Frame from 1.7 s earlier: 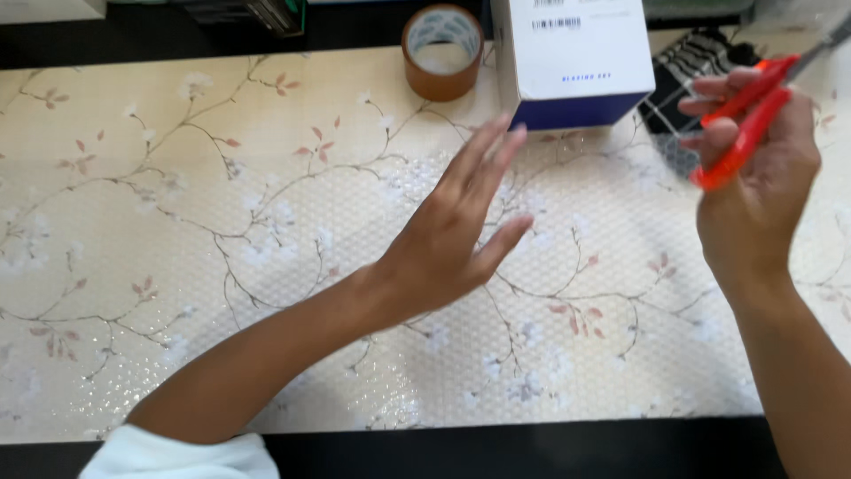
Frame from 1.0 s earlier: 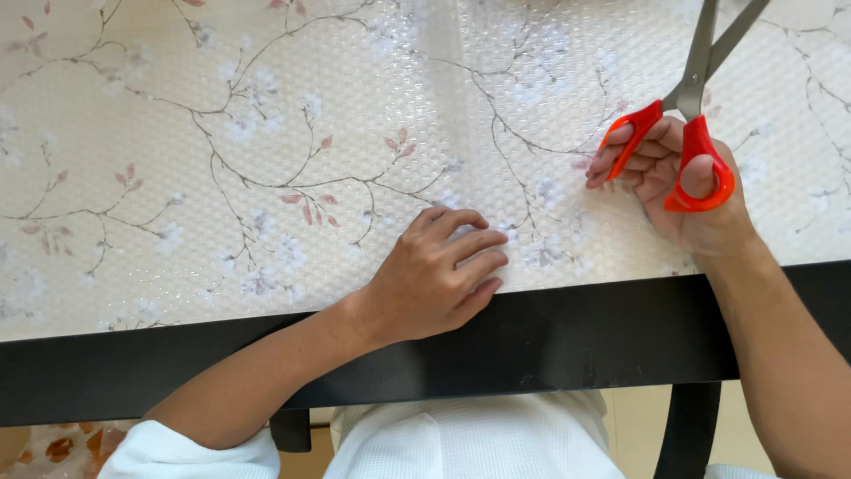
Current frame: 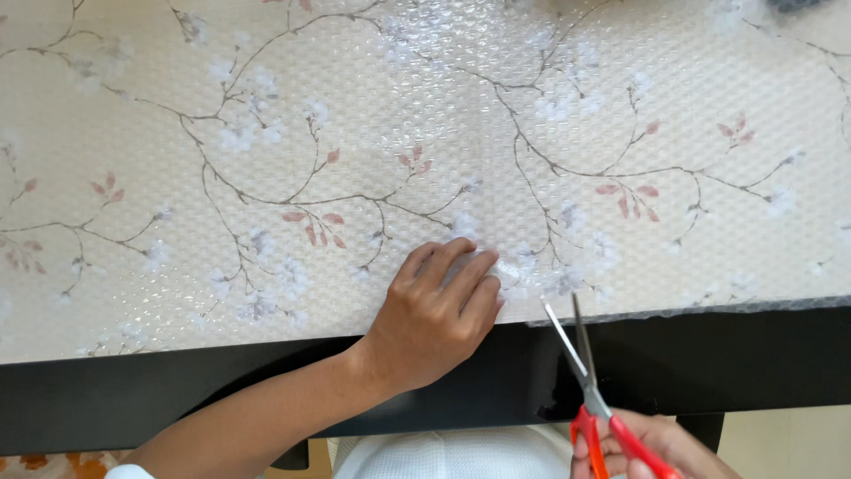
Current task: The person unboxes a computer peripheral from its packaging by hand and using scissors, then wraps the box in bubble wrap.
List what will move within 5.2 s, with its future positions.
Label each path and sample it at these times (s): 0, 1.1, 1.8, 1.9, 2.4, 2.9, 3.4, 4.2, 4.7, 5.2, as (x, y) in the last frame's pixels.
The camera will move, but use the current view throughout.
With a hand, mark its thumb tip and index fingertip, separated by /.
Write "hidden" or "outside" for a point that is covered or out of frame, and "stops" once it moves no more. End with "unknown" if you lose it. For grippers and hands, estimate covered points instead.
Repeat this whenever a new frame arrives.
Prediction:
red-handled scissors: (596, 406) (540, 357) (544, 348) (544, 347) (547, 346) (547, 342) (545, 326) (545, 318) (545, 304) (546, 292)
large bubble wrap sheet: (372, 166) (350, 167) (320, 177) (317, 178) (307, 180) (305, 183) (282, 186) (263, 192) (242, 201) (220, 209)
left hand: (497, 285)/(486, 288) (502, 289)/(494, 301) (503, 309)/(494, 314) (505, 308)/(493, 313) (506, 290)/(515, 249) (493, 288)/(509, 259) (493, 294)/(513, 265) (489, 297)/(513, 267) (492, 304)/(512, 276) (496, 309)/(514, 283)
right hand: (601, 412)/(571, 438) (534, 395)/(515, 400) (531, 380)/(520, 396) (532, 380)/(524, 398) (535, 380)/(530, 400) (538, 371)/(531, 399) (535, 353)/(528, 381) (532, 342)/(525, 372) (534, 334)/(530, 361) (535, 317)/(529, 352)

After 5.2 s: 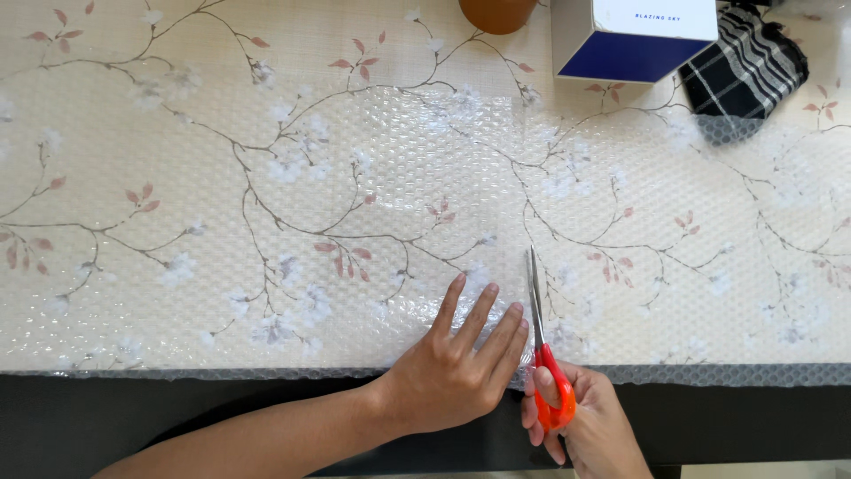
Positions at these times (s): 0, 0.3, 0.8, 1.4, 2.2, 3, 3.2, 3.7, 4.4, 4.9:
red-handled scissors: (541, 342) (540, 338) (540, 328) (537, 318) (535, 303) (540, 286) (540, 281) (544, 273) (543, 266) (539, 257)
large bubble wrap sheet: (279, 232) (278, 232) (271, 232) (266, 233) (262, 233) (257, 232) (257, 230) (264, 228) (261, 233) (259, 234)
right hand: (531, 364)/(523, 398) (528, 364)/(526, 398) (534, 347)/(530, 387) (528, 341)/(524, 380) (527, 321)/(521, 359) (530, 306)/(530, 345) (533, 301)/(529, 339) (537, 288)/(536, 332) (537, 281)/(530, 317) (531, 272)/(528, 309)

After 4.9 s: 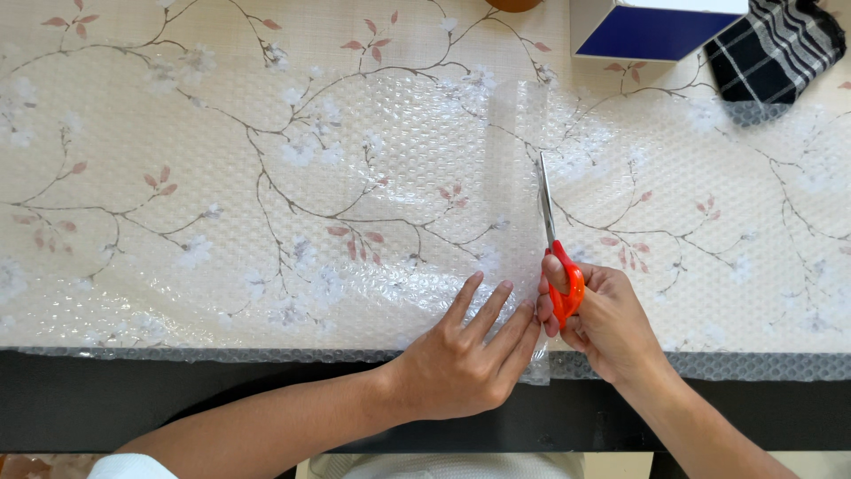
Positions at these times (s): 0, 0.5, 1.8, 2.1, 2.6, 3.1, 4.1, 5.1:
red-handled scissors: (553, 242) (550, 235) (540, 205) (538, 206) (532, 199) (533, 195) (527, 182) (530, 159)
large bubble wrap sheet: (273, 217) (266, 218) (245, 225) (244, 226) (233, 234) (222, 238) stops
left hand: (528, 343)/(537, 322) (525, 343)/(536, 325) (523, 344)/(532, 328) (523, 346)/(532, 330) (540, 397)/(559, 338) (533, 424)/(566, 343) stops
right hand: (545, 258)/(541, 295) (541, 245)/(536, 284) (535, 210)/(534, 253) (532, 213)/(534, 255) (530, 203)/(529, 245) (528, 195)/(528, 237) (522, 184)/(526, 230) (519, 172)/(520, 203)

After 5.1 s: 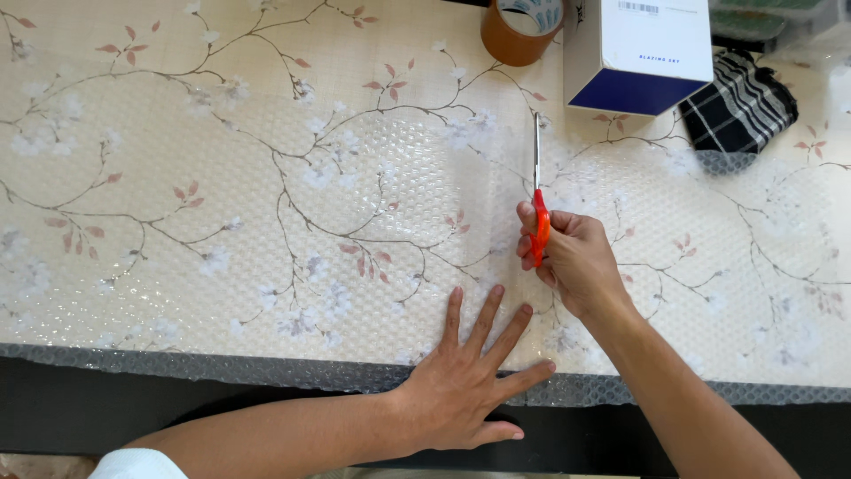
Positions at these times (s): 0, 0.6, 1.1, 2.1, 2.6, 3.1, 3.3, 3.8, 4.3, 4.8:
red-handled scissors: (537, 192) (725, 196) (718, 203) (838, 128) (817, 122) (823, 125) stops
white and blue ATK box: (638, 48) (638, 48) (638, 48) (638, 48) (638, 48) (638, 48) (638, 48) (662, 13) (754, 86) (689, 218)
large bubble wrap sheet: (266, 242) (266, 242) (234, 247) (192, 246) (192, 246) (192, 246) (192, 246) (222, 245) (290, 240) (290, 240)
left hand: (527, 439)/(557, 364) (523, 441)/(570, 379) (492, 298)/(478, 238) (452, 280)/(476, 242) (493, 303)/(501, 240) (476, 260)/(475, 200) (478, 263)/(485, 198) (506, 294)/(516, 225) (550, 326)/(537, 279) (640, 251)/(585, 169)
right hand: (520, 204)/(521, 232) (674, 229)/(651, 228) (677, 210)/(657, 210) (847, 159)/(827, 166) (834, 152)/(821, 145) (786, 155)/(797, 130) (692, 154)/(748, 109) (599, 68)/(672, 32) outside/(774, 136) (807, 310)/(694, 235)

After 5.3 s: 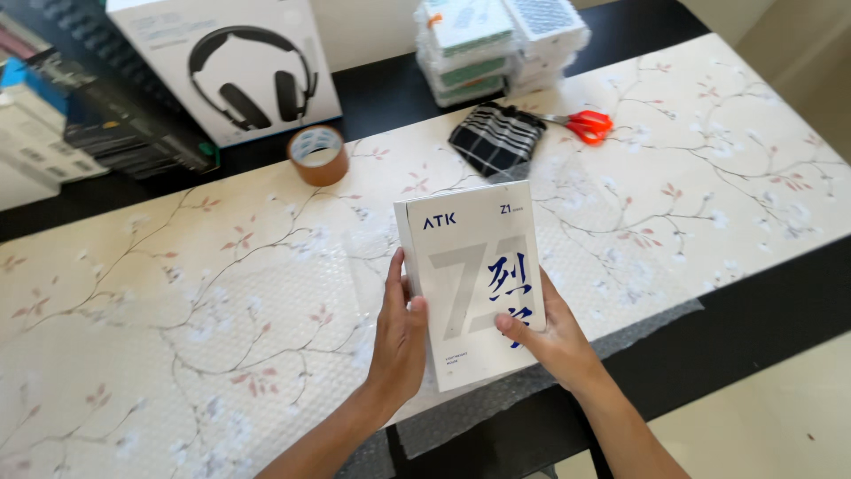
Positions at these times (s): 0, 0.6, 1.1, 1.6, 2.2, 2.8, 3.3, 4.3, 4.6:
white and blue ATK box: (472, 282) (592, 234) (523, 269) (508, 289) (516, 288) (498, 284) (493, 250) (440, 270) (428, 279)
smaller bubble wrap piece: (558, 286) (478, 312) (435, 324) (455, 330) (444, 315) (429, 320) (446, 303) (443, 297) (442, 297)
left hand: (420, 296)/(399, 249) (418, 321)/(410, 266) (387, 327)/(381, 273) (454, 316)/(437, 268) (518, 391)/(479, 280) (497, 389)/(445, 283) (448, 381)/(427, 318) (356, 321)/(346, 309) (381, 297)/(385, 316)
right hand: (497, 314)/(505, 258) (629, 247)/(615, 236) (557, 278)/(556, 249) (549, 288)/(540, 262) (564, 269)/(570, 278) (535, 295)/(546, 255) (516, 261)/(531, 201) (438, 302)/(445, 232) (430, 309)/(437, 239)

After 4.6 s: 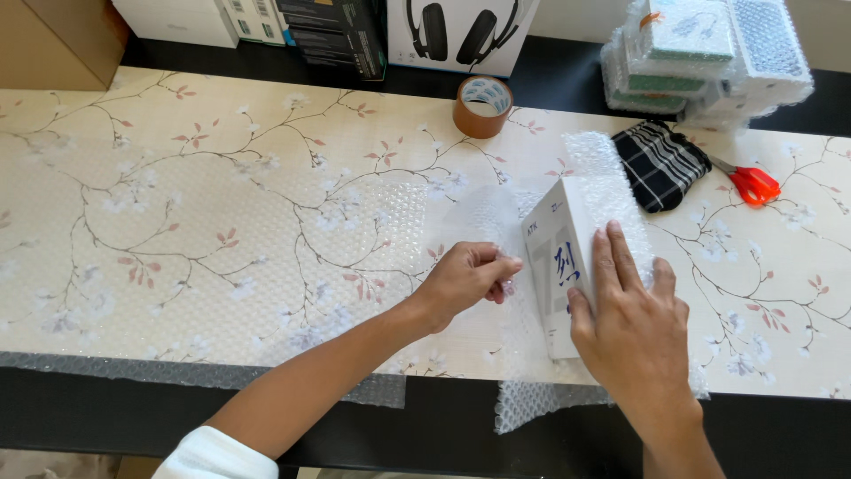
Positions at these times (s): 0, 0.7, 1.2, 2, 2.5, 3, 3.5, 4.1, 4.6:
white and blue ATK box: (578, 263) (554, 281) (560, 280) (569, 281) (557, 286) (553, 284) (580, 270) (573, 267) (555, 301)
smaller bubble wrap piece: (585, 286) (565, 288) (568, 290) (579, 291) (568, 294) (565, 295) (558, 311) (552, 308) (547, 306)
left hand: (520, 261)/(516, 281) (562, 309)/(560, 278) (515, 271)/(535, 257) (539, 277)/(545, 272) (524, 286)/(540, 281) (525, 282)/(538, 281) (473, 307)/(508, 317) (467, 314)/(464, 332) (524, 325)/(524, 312)
right hand: (571, 292)/(603, 230) (597, 296)/(594, 230) (589, 300)/(577, 252) (603, 312)/(591, 268) (582, 329)/(575, 280) (565, 351)/(581, 280) (619, 306)/(628, 251) (617, 306)/(623, 250) (574, 350)/(558, 309)

